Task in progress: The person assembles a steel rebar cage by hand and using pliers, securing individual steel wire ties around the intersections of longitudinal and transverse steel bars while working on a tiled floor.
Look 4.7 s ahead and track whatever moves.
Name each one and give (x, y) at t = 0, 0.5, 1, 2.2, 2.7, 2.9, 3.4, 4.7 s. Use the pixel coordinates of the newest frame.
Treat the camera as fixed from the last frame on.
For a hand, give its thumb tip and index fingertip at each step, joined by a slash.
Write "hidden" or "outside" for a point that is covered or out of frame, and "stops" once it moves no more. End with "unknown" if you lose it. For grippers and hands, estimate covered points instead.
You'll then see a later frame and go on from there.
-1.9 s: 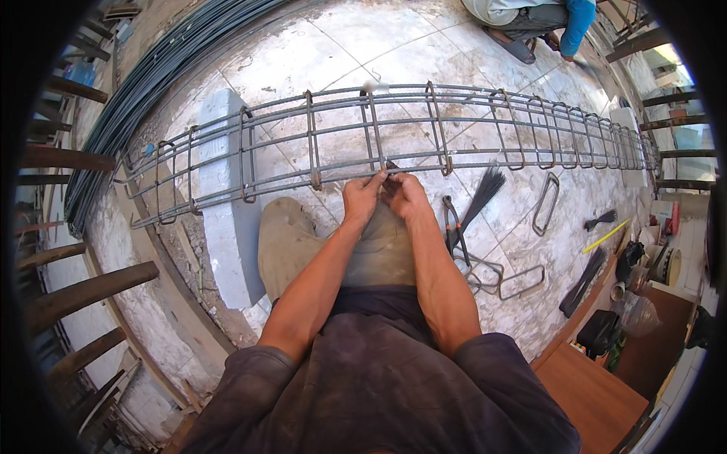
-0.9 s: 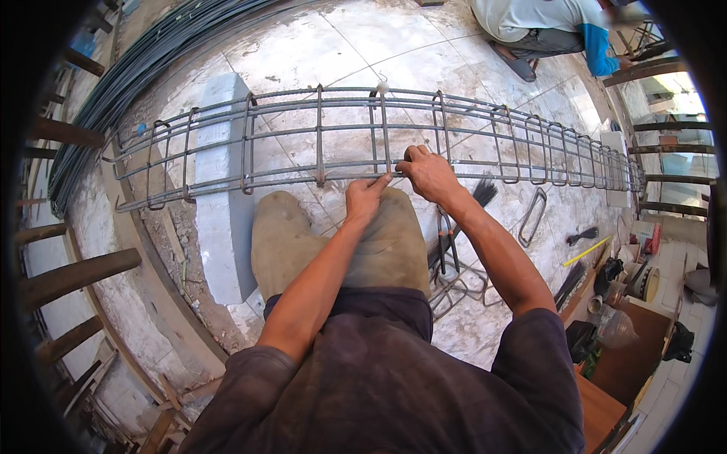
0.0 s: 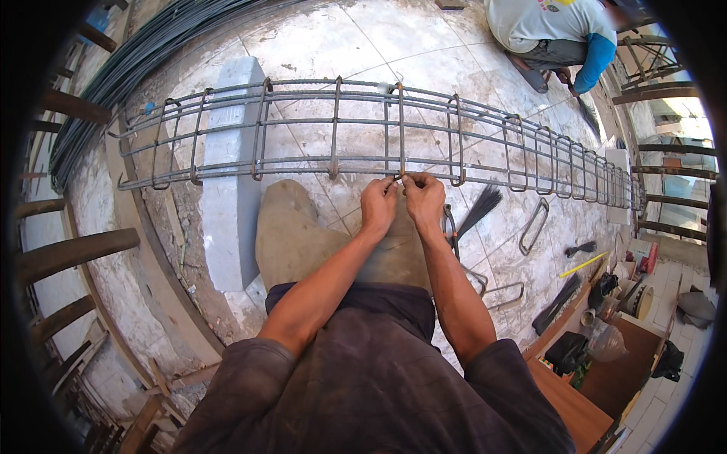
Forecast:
black pliers with orange bands: (451, 228) (451, 228) (451, 228) (443, 231) (458, 228) (437, 214) (430, 214) (417, 216)
left hand: (397, 183)/(392, 177) (399, 191)/(399, 190) (370, 173)/(377, 181) (399, 184)/(391, 183) (401, 188)/(394, 188) (402, 189)/(396, 190) (402, 190)/(398, 189) (414, 187)/(418, 199)
right hand: (405, 178)/(408, 179) (404, 187)/(405, 178) (405, 175)/(400, 178) (432, 247)/(446, 246) (454, 254)/(453, 246) (440, 239)/(443, 216) (438, 240)/(439, 214) (424, 238)/(421, 235)

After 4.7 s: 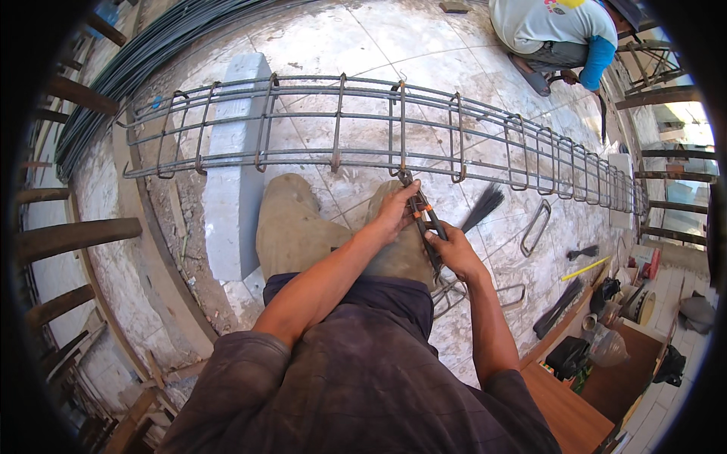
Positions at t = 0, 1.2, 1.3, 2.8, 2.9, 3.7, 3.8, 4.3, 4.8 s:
black pliers with orange bands: (420, 210) (450, 186) (454, 181) (467, 172) (467, 171) (446, 196) (445, 198) (444, 203) (463, 209)
left hand: (417, 182)/(421, 195) (446, 166)/(445, 177) (446, 159)/(448, 167) (454, 149)/(459, 162) (453, 149)/(458, 162) (437, 171)/(448, 186) (439, 169)/(450, 186) (444, 171)/(443, 198) (436, 173)/(466, 186)
right hand: (426, 232)/(423, 231) (475, 216)/(473, 195) (480, 190)/(479, 177) (486, 175)/(489, 168) (485, 175)/(488, 168) (453, 227)/(463, 230) (451, 229)/(460, 234) (445, 229)/(459, 240) (467, 236)/(458, 259)

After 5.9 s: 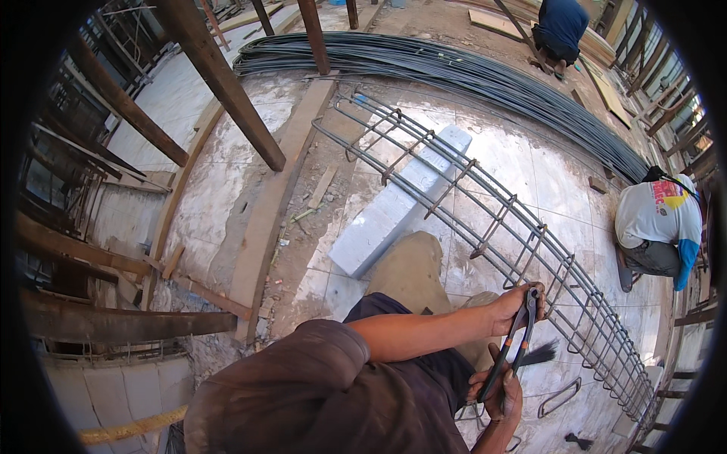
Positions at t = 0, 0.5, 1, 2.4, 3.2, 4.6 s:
black pliers with orange bands: (518, 338) (512, 356) (497, 375) stops
thin steel tie wire: (536, 292) (476, 188) (420, 177) (491, 318) (491, 314) hidden
left hand: (544, 285)/(539, 292) (474, 179)/(477, 184) (423, 175)/(425, 179) (489, 324)/(486, 322) (484, 320)/(483, 315) outside/(485, 453)
right hand: (517, 370)/(492, 349) (505, 388)/(496, 365) (488, 378)/(487, 377) (499, 309)/(497, 304) (505, 309)/(501, 306) (391, 229)/(396, 227)

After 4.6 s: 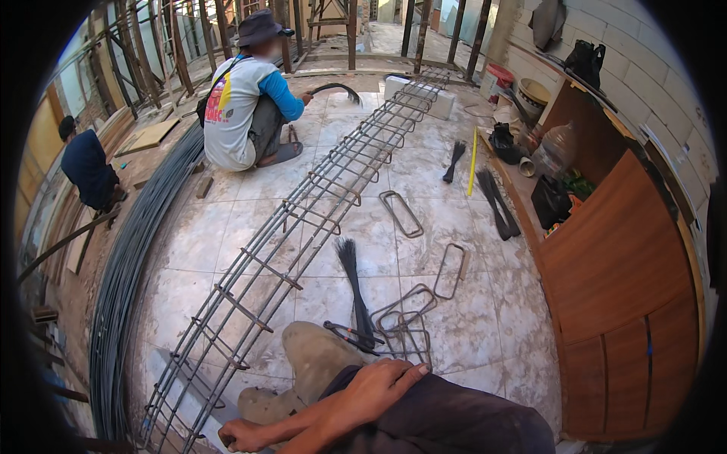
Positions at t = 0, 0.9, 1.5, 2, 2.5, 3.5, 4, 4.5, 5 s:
black pliers with orange bands: (352, 335) (352, 335) (352, 335) (352, 335) (352, 335) hidden hidden (353, 329) (364, 321)
thin steel tie wire: hidden hidden hidden hidden (231, 369) (276, 388) (283, 379) (248, 394) (305, 342)
left hand: (424, 368)/(413, 373) (419, 375)/(404, 381) (416, 374)/(406, 373) (413, 378)/(402, 386) (223, 374)/(212, 362) (274, 399)/(277, 394) (279, 391)/(286, 387) (249, 391)/(254, 391) (305, 342)/(305, 344)
right hand: (232, 447)/(229, 443) (228, 440)/(226, 435) (230, 439)/(229, 435) (226, 430)/(226, 424) (231, 359)/(232, 357) (269, 365)/(270, 365) (280, 357)/(281, 356) (355, 334)/(352, 321) (358, 327)/(357, 317)

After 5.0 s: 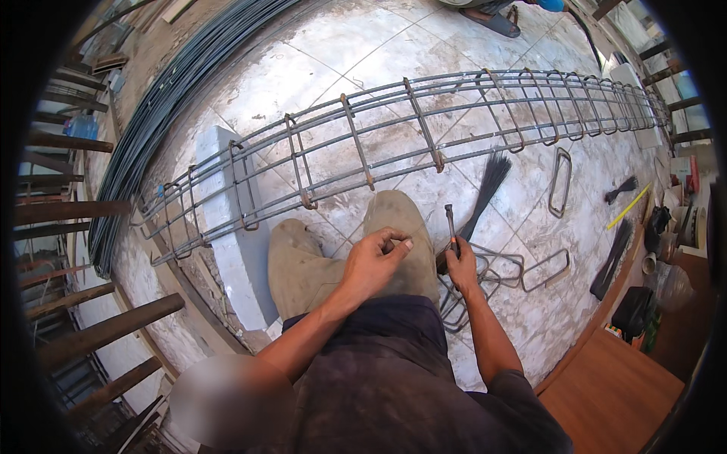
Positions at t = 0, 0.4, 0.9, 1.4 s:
black pliers with orange bands: (452, 238) (445, 198) (448, 200) (455, 199)
thin steel tie wire: (404, 242) (389, 250) (389, 244) (406, 177)
left hand: (406, 244)/(401, 241) (392, 252)/(389, 250) (392, 246)/(389, 244) (412, 181)/(402, 180)
right hand: (448, 247)/(454, 236) (442, 210)/(451, 198) (444, 217)/(453, 201) (452, 220)/(460, 203)

